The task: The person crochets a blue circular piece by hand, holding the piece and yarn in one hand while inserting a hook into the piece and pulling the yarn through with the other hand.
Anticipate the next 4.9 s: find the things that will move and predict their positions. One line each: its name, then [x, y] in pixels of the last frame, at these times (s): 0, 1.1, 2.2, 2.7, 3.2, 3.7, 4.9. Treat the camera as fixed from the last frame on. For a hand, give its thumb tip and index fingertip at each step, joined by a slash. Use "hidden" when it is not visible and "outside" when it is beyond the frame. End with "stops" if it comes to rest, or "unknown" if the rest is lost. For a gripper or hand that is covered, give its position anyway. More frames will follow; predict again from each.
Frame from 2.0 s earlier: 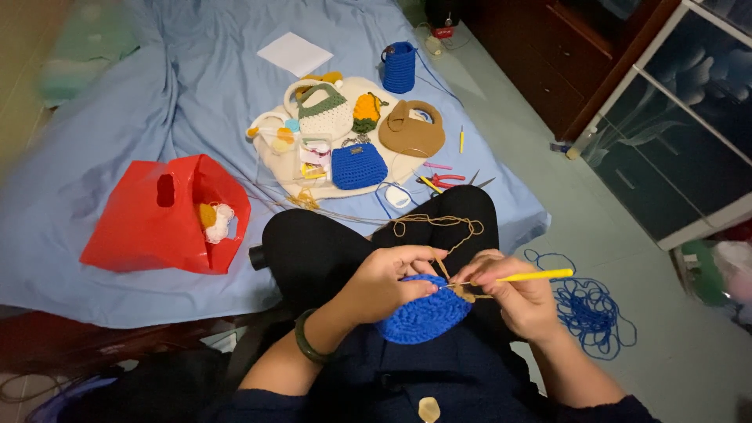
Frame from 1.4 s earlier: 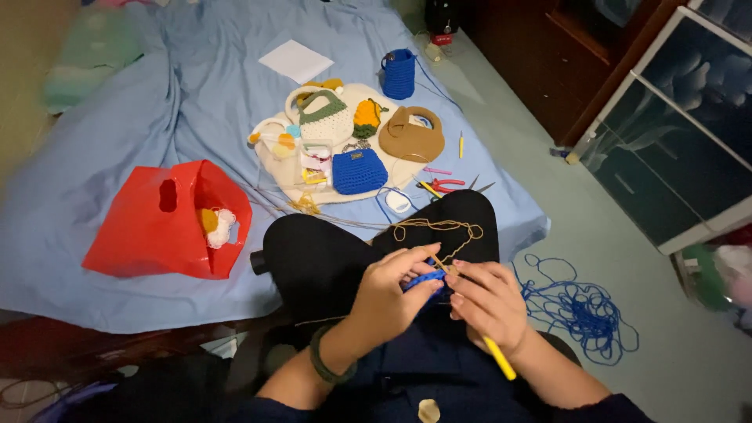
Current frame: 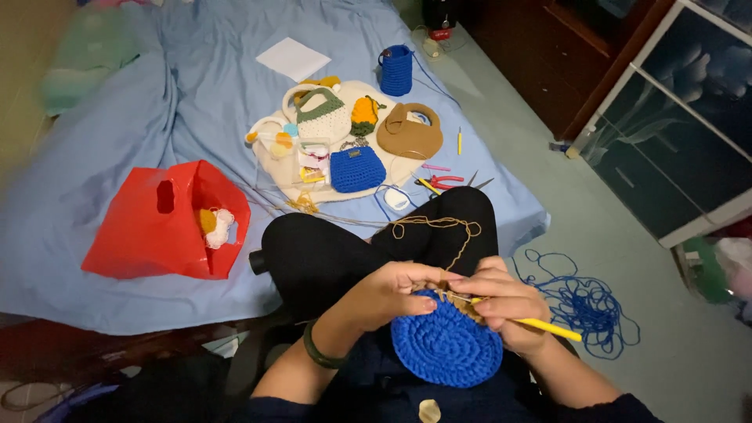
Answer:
blue circular crochet piece: [447, 340] [448, 337] [410, 333] [421, 309] [431, 302] [421, 327] [432, 330]
yellow-handled crochet hook: [523, 320] [533, 318] [520, 293] [506, 255] [506, 263] [510, 274] [515, 328]
tan yarn: [444, 227] [418, 232] stops
left hand: [429, 310]/[458, 281] [444, 305]/[468, 263] [424, 311]/[456, 276] [435, 293]/[452, 271] [443, 292]/[456, 265] [438, 310]/[455, 283] [426, 307]/[454, 277]
right hand: [490, 325]/[479, 315] [499, 318]/[488, 317] [496, 305]/[484, 305] [497, 258]/[487, 256] [497, 265]/[488, 263] [487, 286]/[479, 286] [477, 332]/[474, 323]

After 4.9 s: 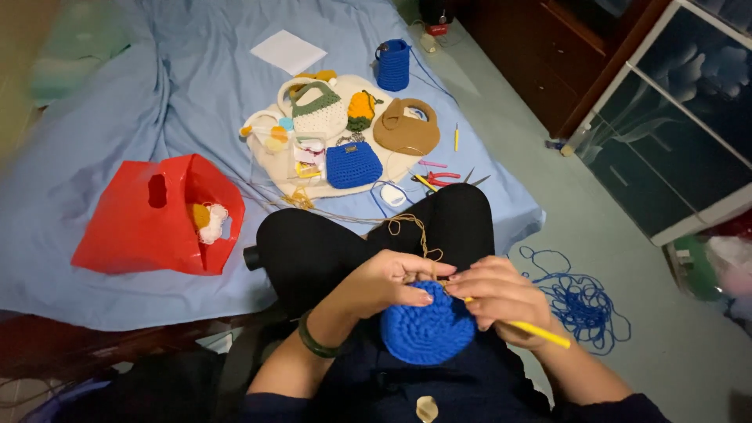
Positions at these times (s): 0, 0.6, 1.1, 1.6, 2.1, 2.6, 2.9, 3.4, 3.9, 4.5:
blue circular crochet piece: [428, 324] [428, 339] [421, 326] [434, 326] [413, 327] [416, 319] [421, 299] [416, 308] [411, 311] [417, 317]
yellow-handled crochet hook: [511, 322] [523, 319] [500, 334] [516, 327] [532, 300] [485, 256] [480, 261] [448, 261] [425, 249] [425, 256]
tan yarn: [412, 226] [408, 225] [394, 230] [378, 236] [378, 234] [380, 233] [380, 236] [384, 236] stops
left hand: [422, 302]/[450, 271] [419, 316]/[443, 302] [423, 309]/[449, 288] [439, 311]/[462, 269] [425, 315]/[438, 294] [427, 307]/[444, 293] [424, 282]/[433, 266] [432, 295]/[427, 282] [412, 266]/[407, 278] [408, 275]/[402, 294]
right hand: [473, 326]/[470, 317] [499, 331]/[486, 328] [465, 335]/[452, 326] [485, 331]/[477, 325] [513, 318]/[496, 314] [487, 249]/[477, 252] [465, 261]/[460, 254] [436, 266]/[431, 258] [424, 278]/[426, 282] [432, 280]/[429, 301]

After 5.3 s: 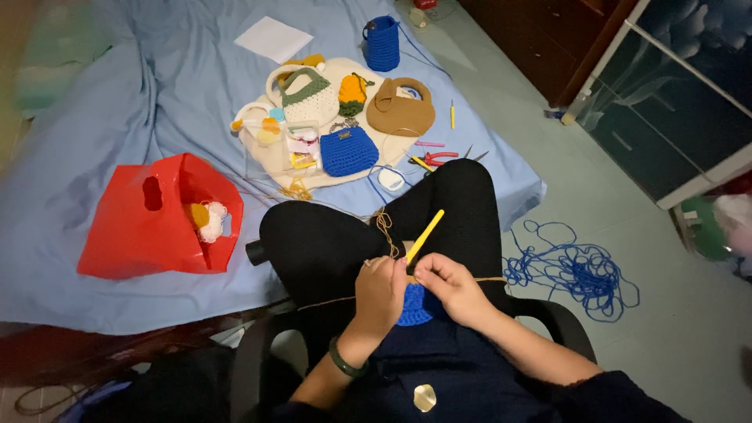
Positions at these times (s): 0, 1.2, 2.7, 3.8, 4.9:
blue circular crochet piece: [411, 303] [394, 262] [437, 302] [435, 303] [433, 309]
yellow-handled crochet hook: [421, 241] [368, 201] [470, 254] [496, 271] [516, 267]
left hand: [406, 258]/[399, 283] [351, 218]/[365, 243] [438, 279]/[434, 266] [431, 296]/[445, 247] [439, 297]/[441, 262]
right hand: [417, 274]/[416, 283] [417, 288]/[420, 290] [452, 265]/[458, 254] [465, 280]/[463, 266] [477, 285]/[487, 279]

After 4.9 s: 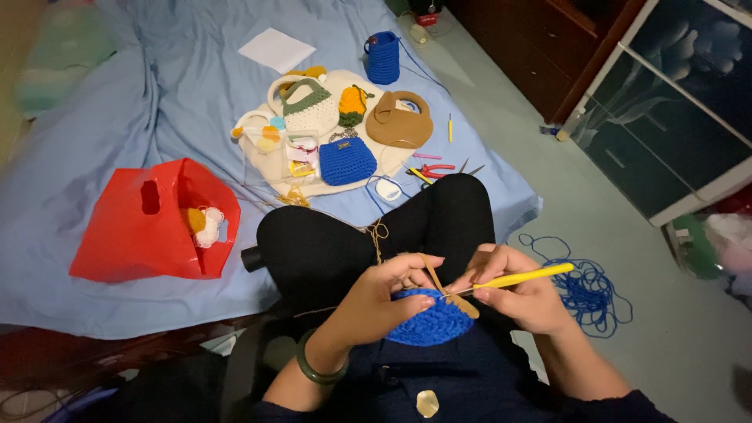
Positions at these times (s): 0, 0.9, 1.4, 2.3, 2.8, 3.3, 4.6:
blue circular crochet piece: [430, 318] [419, 332] [419, 298] [428, 325] [440, 322] [440, 312] [430, 333]
yellow-handled crochet hook: [512, 278] [498, 286] [501, 300] [495, 280] [498, 266] [494, 265] [490, 256]
left hand: [436, 307]/[438, 272] [430, 307]/[430, 281] [423, 288]/[426, 255] [428, 291]/[428, 247] [434, 292]/[435, 247] [439, 300]/[436, 242] [435, 309]/[441, 267]
right hand: [474, 296]/[484, 290] [461, 303]/[467, 297] [458, 300]/[465, 299] [461, 292]/[454, 279] [472, 277]/[469, 271] [469, 277]/[464, 271] [473, 279]/[471, 273]

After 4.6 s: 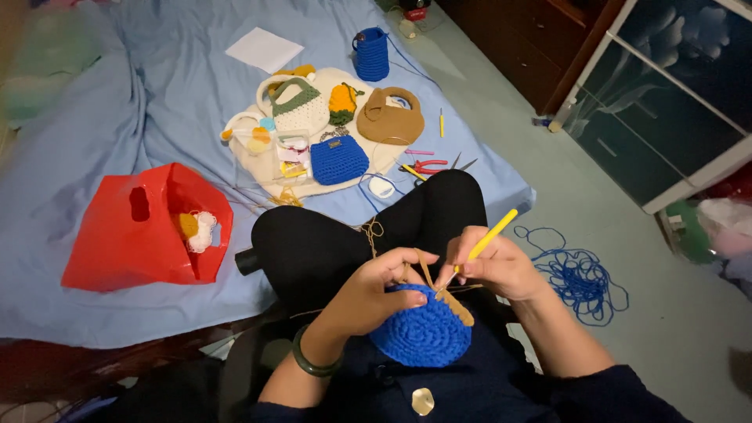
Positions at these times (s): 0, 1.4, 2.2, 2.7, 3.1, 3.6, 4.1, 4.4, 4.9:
blue circular crochet piece: [422, 328] [416, 330] [428, 322] [433, 296] [430, 283] [430, 290] [432, 296] [432, 300] [433, 303]
yellow-handled crochet hook: [479, 248] [482, 260] [480, 250] [486, 240] [487, 234] [488, 234] stops
left hand: [426, 304]/[431, 261] [426, 308]/[430, 268] [429, 308]/[437, 268] [428, 288]/[425, 230] [422, 275]/[423, 224] [421, 279]/[422, 225] [424, 283]/[423, 224] stops
right hand: [462, 271]/[460, 266] [459, 287]/[452, 287] [464, 275]/[458, 270] [462, 256]/[464, 251] [464, 250]/[464, 245] [462, 251]/[460, 245] [458, 257]/[458, 248] stops

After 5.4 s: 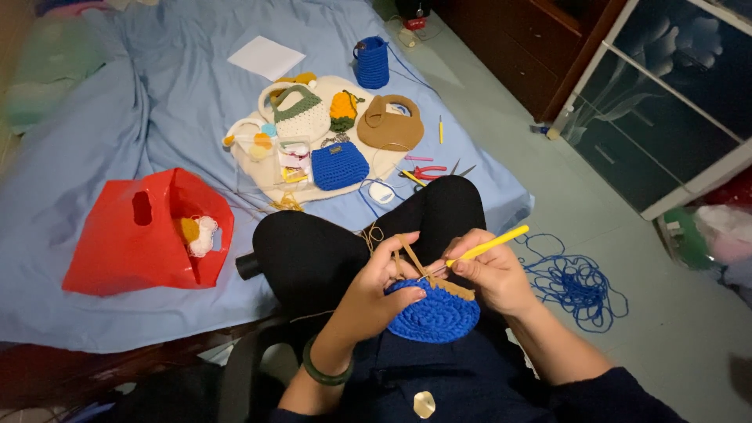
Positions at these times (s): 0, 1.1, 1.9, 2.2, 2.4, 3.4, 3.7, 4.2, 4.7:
blue circular crochet piece: [432, 310] [421, 323] [420, 338] [414, 312] [414, 305] [429, 297] [442, 330] [434, 309] [434, 313]
yellow-handled crochet hook: [481, 248] [478, 250] [483, 275] [489, 306] [487, 325] [501, 266] [514, 281] [512, 289] [511, 315]
left hand: [422, 294]/[415, 234] [419, 307]/[421, 251] [426, 323]/[434, 273] [422, 299]/[422, 249] [420, 293]/[409, 234] [426, 285]/[438, 251] [428, 299]/[434, 260] [432, 289]/[439, 252] [440, 298]/[448, 238]
right hand: [455, 267]/[452, 258] [456, 274]/[454, 266] [459, 303]/[453, 306] [449, 303]/[445, 306] [440, 301]/[440, 297] [475, 280]/[468, 280] [479, 287]/[473, 292] [473, 285]/[462, 286] [483, 309]/[465, 311]

